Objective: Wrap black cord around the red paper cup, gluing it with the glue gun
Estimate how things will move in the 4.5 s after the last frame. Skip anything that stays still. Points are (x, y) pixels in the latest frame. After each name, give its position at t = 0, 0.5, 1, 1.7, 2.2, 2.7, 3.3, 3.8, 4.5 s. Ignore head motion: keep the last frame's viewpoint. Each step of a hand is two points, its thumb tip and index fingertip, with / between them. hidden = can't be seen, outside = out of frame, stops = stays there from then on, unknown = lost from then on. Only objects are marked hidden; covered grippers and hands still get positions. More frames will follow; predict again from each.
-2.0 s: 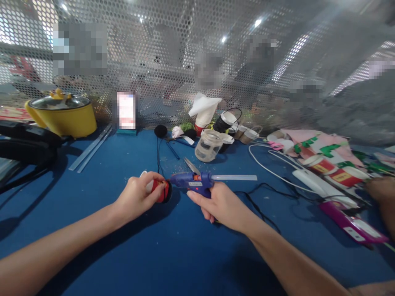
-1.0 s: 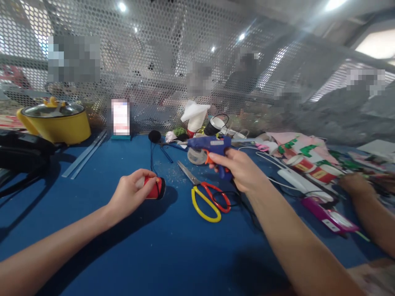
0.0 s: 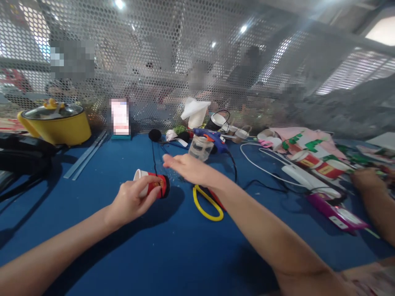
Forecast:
red paper cup: (154, 185) (154, 186) (156, 190) (156, 189) (157, 188) (155, 187) (147, 177) (149, 186) (158, 192)
black cord: (154, 158) (164, 163) (169, 164) (169, 164) (163, 164) (160, 163) (157, 158) (158, 162) (153, 159)
left hand: (157, 187)/(161, 182) (156, 180)/(157, 177) (161, 179)/(158, 180) (158, 184)/(160, 181) (158, 188)/(159, 187) (155, 188)/(156, 184) (150, 168)/(148, 166) (152, 165)/(155, 161) (164, 188)/(171, 183)
right hand: (165, 157)/(171, 170) (160, 157)/(163, 162) (166, 152)/(169, 159) (164, 155)/(168, 163) (159, 163)/(163, 171) (158, 168)/(162, 177) (163, 166)/(168, 177) (163, 194)/(171, 199) (173, 184)/(162, 172)

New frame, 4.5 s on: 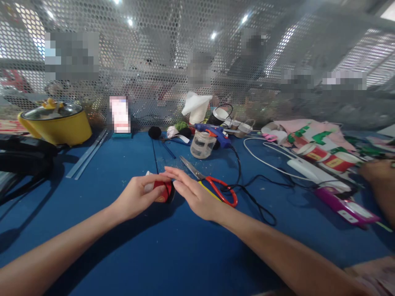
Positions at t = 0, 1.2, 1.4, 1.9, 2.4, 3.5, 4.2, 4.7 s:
blue hot glue gun: (213, 132) (203, 150) (199, 168) (197, 189) (195, 195) (195, 200) (196, 189) (197, 189)
left hand: (166, 186)/(172, 181) (160, 176)/(160, 182) (160, 178)/(161, 182) (161, 177)/(161, 182) (161, 177)/(160, 182) (161, 177)/(162, 181) (161, 181)/(164, 184) (161, 181)/(163, 184)
right hand: (174, 181)/(163, 170) (200, 164)/(197, 162) (194, 183)/(195, 186) (190, 201)/(196, 209) (192, 204)/(194, 205) (193, 205)/(200, 213) (193, 197)/(194, 201) (193, 198)/(200, 207)

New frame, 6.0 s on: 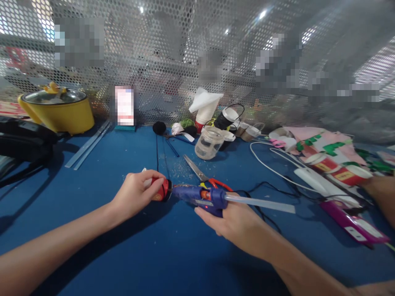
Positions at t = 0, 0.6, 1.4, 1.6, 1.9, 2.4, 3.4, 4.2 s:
blue hot glue gun: (203, 197) (196, 183) (200, 198) (201, 191) (196, 182) (203, 187) (222, 135) (219, 131)
right hand: (198, 207)/(199, 209) (193, 194)/(202, 205) (196, 209)/(196, 211) (195, 201)/(199, 210) (192, 193)/(201, 204) (197, 202)/(201, 206) (226, 125)/(219, 139) (230, 131)/(234, 138)

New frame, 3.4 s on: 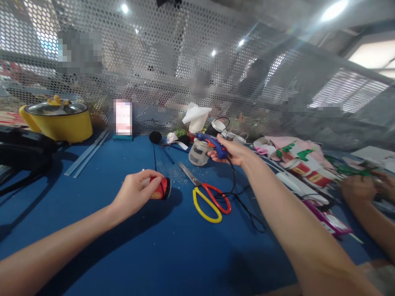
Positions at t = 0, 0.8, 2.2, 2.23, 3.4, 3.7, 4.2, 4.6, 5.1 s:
red paper cup: (159, 187) (159, 188) (160, 193) (160, 193) (162, 191) (162, 191) (162, 188) (162, 185) (163, 199)
black cord: (155, 159) (155, 159) (175, 171) (175, 171) (165, 170) (165, 171) (167, 171) (162, 167) (160, 169)
left hand: (161, 178)/(162, 181) (161, 180)/(163, 182) (167, 181)/(165, 183) (167, 182)/(165, 184) (163, 187)/(166, 184) (163, 186)/(164, 183) (163, 187)/(166, 184) (164, 191)/(168, 179) (167, 185)/(168, 187)
right hand: (216, 136)/(210, 147) (219, 140)/(223, 146) (174, 160)/(174, 167) (174, 160)/(173, 167) (166, 172)/(168, 180) (165, 173)/(169, 182) (169, 169)/(174, 180) (172, 174)/(178, 184) (168, 155)/(172, 164)

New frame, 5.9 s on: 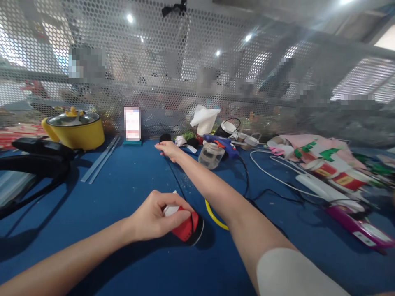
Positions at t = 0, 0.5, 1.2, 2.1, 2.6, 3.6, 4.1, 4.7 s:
red paper cup: (185, 223) (179, 207) (172, 198) (177, 201) (176, 201) (165, 190) stops
blue hot glue gun: (221, 144) (221, 144) (226, 134) (195, 159) (188, 162) (209, 180) (200, 192) (200, 197)
black cord: (173, 173) (169, 165) stops
left hand: (188, 213)/(193, 216) (185, 198)/(186, 197) (176, 195)/(180, 185) (178, 198)/(187, 191) (177, 198)/(186, 191) (170, 182)/(170, 185) stops
right hand: (153, 145)/(153, 144) (189, 144)/(192, 150) (227, 140)/(228, 144) (193, 166)/(191, 169) (188, 171)/(185, 175) (201, 194)/(205, 199) (196, 202)/(207, 214) (197, 205)/(207, 213)

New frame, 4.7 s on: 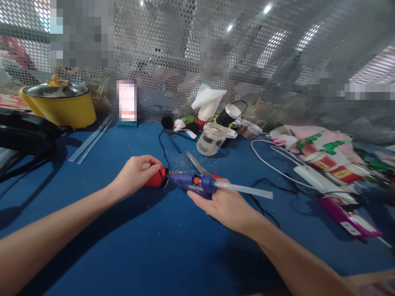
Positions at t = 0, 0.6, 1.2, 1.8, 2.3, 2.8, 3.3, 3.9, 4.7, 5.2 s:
blue hot glue gun: (194, 183) (194, 186) (197, 180) (197, 181) (197, 180) (197, 184) (197, 185) (199, 177) (199, 175) (197, 185)
right hand: (190, 191)/(200, 199) (192, 194)/(197, 201) (193, 189)/(204, 200) (194, 190)/(206, 201) (194, 190)/(205, 200) (194, 192)/(203, 201) (194, 193)/(203, 203) (195, 187)/(207, 198) (195, 185)/(210, 199) (194, 195)/(203, 204)

